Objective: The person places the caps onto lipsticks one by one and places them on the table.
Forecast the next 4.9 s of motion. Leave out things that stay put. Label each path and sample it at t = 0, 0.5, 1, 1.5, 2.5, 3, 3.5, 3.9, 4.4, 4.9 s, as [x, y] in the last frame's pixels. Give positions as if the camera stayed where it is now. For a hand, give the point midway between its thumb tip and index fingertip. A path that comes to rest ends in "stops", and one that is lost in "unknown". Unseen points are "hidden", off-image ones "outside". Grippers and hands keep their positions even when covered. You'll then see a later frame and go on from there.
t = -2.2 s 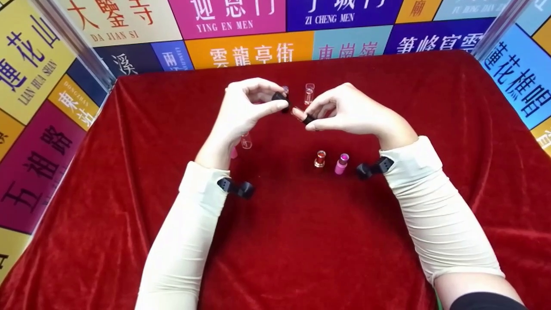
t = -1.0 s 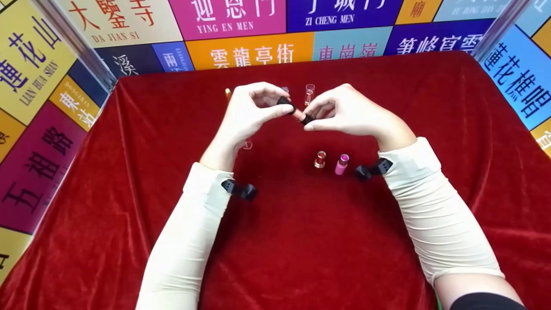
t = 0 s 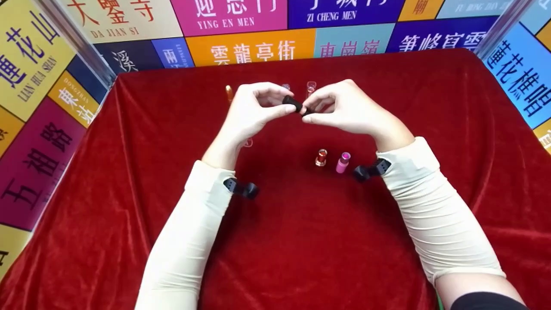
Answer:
black lipstick cap: [292, 103] [293, 104] [294, 104] [294, 105] [294, 105] [302, 97] [313, 89] [316, 86] [330, 77] [341, 83]
black lipstick base: [308, 112] [310, 112] [309, 112] [309, 112] [308, 112] [316, 104] [325, 98] [328, 95] [338, 93] [340, 99]
left hand: [298, 97] [300, 99] [300, 100] [301, 100] [301, 101] [273, 90] [241, 134] [243, 143] stops
right hand: [309, 114] [308, 113] [308, 114] [308, 114] [308, 114] [316, 105] [325, 99] [328, 95] [336, 85] [343, 90]

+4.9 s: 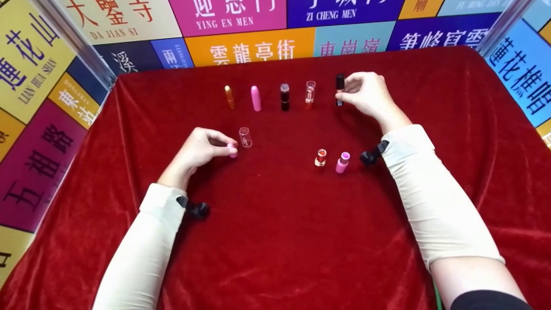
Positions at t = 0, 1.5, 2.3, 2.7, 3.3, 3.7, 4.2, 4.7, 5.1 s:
black lipstick base: [339, 98] [329, 103] [329, 103] [329, 103] [329, 103] [329, 103] [329, 103] [329, 103] hidden
pink lipstick cap: [232, 151] [233, 151] [233, 150] [232, 150] [242, 110] [255, 86] [256, 86] [257, 85] [265, 89]
pink lipstick base: [343, 163] [343, 163] [341, 163] [342, 163] [342, 163] [341, 163] [347, 155] [340, 106] [321, 107]
left hand: [242, 144] [243, 143] [243, 144] [243, 145] [252, 104] [262, 77] [262, 76] [266, 75] [273, 79]
right hand: [343, 90] [345, 112] [345, 163] [346, 164] [346, 164] [345, 165] [350, 155] [342, 106] [327, 108]

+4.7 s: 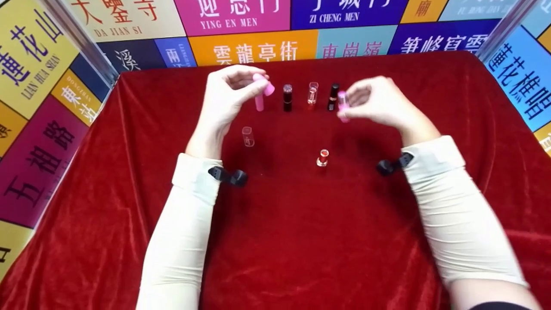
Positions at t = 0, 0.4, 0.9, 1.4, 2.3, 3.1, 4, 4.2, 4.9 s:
pink lipstick cap: [263, 84] [270, 89] [273, 89] [283, 93] [293, 100] [296, 104] stops
pink lipstick base: [343, 107] [324, 107] [318, 109] [312, 113] [310, 112] [309, 115] stops
left hand: [271, 75] [278, 79] [281, 79] [291, 83] [300, 91] [304, 97] [306, 100] stops
right hand: [345, 107] [330, 109] [322, 111] [317, 114] [313, 112] [309, 111] stops

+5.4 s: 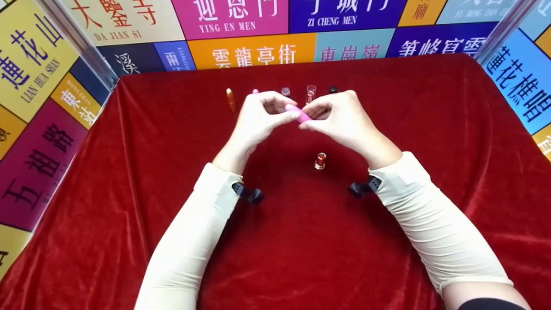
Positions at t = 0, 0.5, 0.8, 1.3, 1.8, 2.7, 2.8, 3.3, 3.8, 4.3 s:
pink lipstick cap: [294, 111] [296, 112] [296, 108] [303, 100] [319, 84] [353, 91] stops
pink lipstick base: [305, 119] [305, 119] [307, 116] [312, 110] [326, 98] [350, 105] stops
left hand: [303, 105] [303, 106] [286, 95] [247, 127] [257, 137] stops
right hand: [304, 117] [304, 117] [306, 113] [312, 106] [325, 88] [356, 95] [356, 97] [356, 99] [350, 97] [324, 162]

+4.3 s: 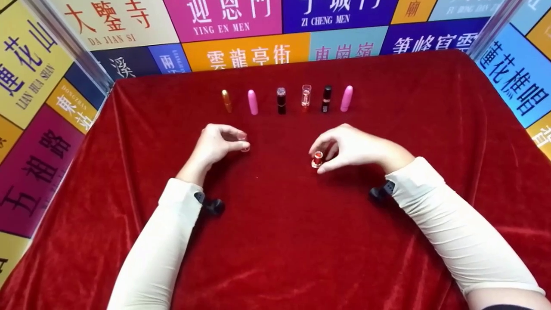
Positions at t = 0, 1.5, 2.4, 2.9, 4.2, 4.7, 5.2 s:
clear lipstick cap: [244, 143] [231, 91] [244, 95] [251, 93] [266, 101] [270, 104] [275, 108]
red and gold lipstick base: [317, 159] [318, 159] [316, 109] [301, 110] [288, 117] stops
left hand: [253, 138] [239, 80] [251, 83] [253, 83] [269, 91] [274, 94] [279, 97]
right hand: [320, 160] [322, 164] [323, 116] [309, 114] [298, 120] stops

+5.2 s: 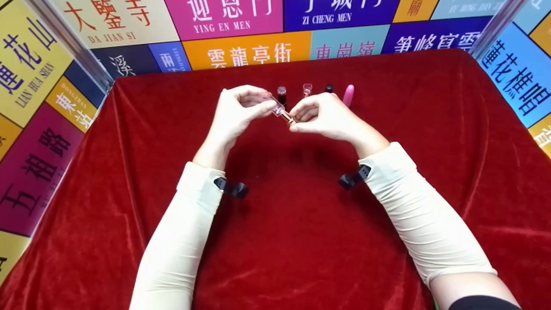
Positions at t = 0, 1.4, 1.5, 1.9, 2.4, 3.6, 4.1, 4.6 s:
clear lipstick cap: [275, 107] [284, 114] [284, 114] [284, 114] [284, 114] [290, 95] [306, 82] [347, 66]
red and gold lipstick base: [287, 116] [288, 120] [288, 120] [287, 120] [288, 121] [295, 104] [310, 92] [347, 76]
left hand: [280, 96] [288, 104] [289, 105] [289, 106] [289, 107] [273, 97] [248, 105] unknown
right hand: [295, 120] [294, 118] [294, 119] [293, 119] [293, 119] [302, 107] [315, 95] [350, 75]

